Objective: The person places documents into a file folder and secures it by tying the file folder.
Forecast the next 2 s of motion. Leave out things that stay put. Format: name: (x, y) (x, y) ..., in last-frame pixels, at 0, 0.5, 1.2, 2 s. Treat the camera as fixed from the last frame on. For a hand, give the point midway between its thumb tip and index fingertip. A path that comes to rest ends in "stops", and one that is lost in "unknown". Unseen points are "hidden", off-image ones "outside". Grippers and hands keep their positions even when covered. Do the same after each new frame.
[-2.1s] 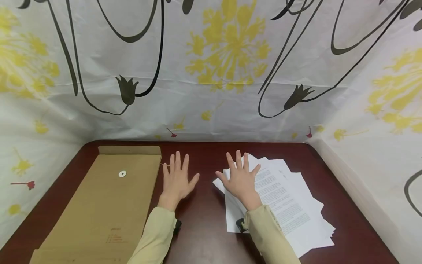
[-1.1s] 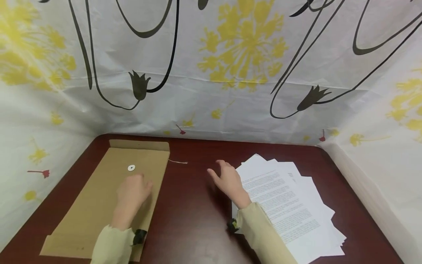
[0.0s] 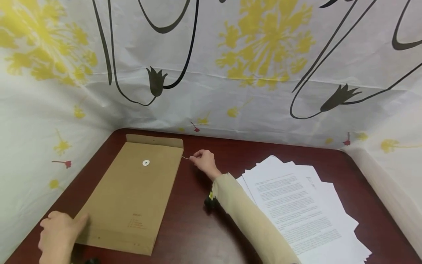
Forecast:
left hand: (76, 218) (78, 223) (82, 226) unknown
right hand: (196, 157) (188, 149) (191, 151) unknown

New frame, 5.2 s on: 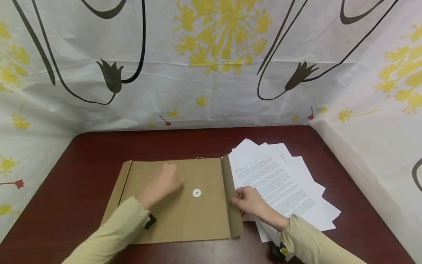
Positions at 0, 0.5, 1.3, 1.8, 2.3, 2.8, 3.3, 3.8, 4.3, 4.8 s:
brown string-tie file folder: (171, 200) (173, 200) (172, 199) (171, 196) (171, 196) (169, 197) (162, 198) (159, 197) stops
left hand: (179, 180) (224, 193) (219, 191) (199, 185) (199, 185) (209, 185) (214, 192) (214, 193) (228, 167) (235, 168)
right hand: (237, 203) (238, 202) (241, 203) (241, 203) (238, 205) (233, 203) (230, 205) (235, 206) (268, 198) (292, 183)

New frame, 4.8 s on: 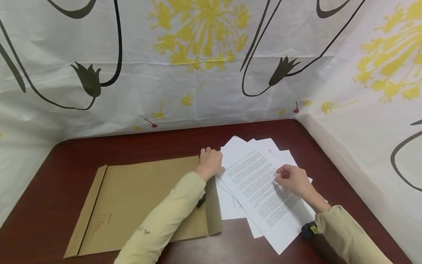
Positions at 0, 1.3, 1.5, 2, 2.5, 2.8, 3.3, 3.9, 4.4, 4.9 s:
bunch of printed white sheets: (264, 188) (265, 187) (268, 185) (269, 178) (250, 181) (235, 185) (216, 190) (209, 204) (219, 189) (215, 188)
left hand: (224, 167) (225, 158) (228, 153) (232, 154) (213, 153) (200, 155) (187, 159) (195, 166) (190, 189) (175, 179)
right hand: (281, 177) (295, 167) (298, 165) (301, 164) (282, 169) (269, 175) (254, 185) (253, 168) (266, 162) (267, 177)

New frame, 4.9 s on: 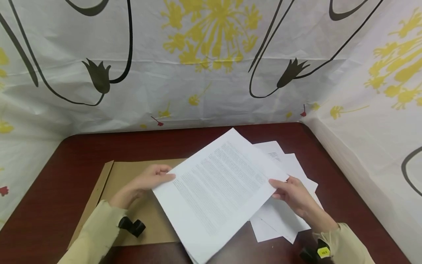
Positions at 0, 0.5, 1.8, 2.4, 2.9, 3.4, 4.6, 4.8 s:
bunch of printed white sheets: (219, 188) (212, 198) (245, 181) (273, 170) (271, 165) (268, 166) (253, 167) (250, 171)
left hand: (179, 178) (177, 174) (191, 177) (203, 189) (203, 190) (200, 191) stops
right hand: (273, 180) (265, 196) (298, 186) (328, 177) (322, 173) (316, 171) (299, 165) (295, 166)

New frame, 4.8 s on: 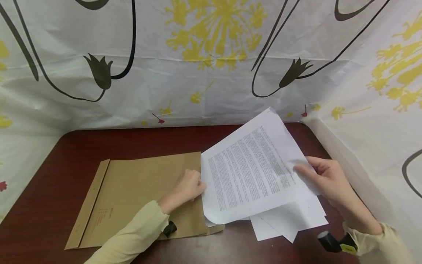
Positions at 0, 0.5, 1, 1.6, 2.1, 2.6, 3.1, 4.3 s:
bunch of printed white sheets: (252, 170) (250, 169) (250, 167) (259, 160) (259, 165) (261, 157) (254, 173) (238, 177)
right hand: (297, 166) (297, 166) (300, 166) (312, 171) (315, 183) (318, 178) (304, 190) (280, 186)

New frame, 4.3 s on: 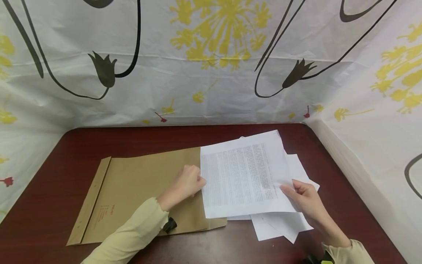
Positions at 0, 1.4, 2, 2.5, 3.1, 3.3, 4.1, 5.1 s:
bunch of printed white sheets: (240, 177) (225, 186) (220, 185) (216, 186) (211, 187) (211, 187) (204, 187) hidden
right hand: (283, 187) (243, 192) (233, 193) (230, 188) (220, 190) (220, 191) (207, 191) (204, 190)

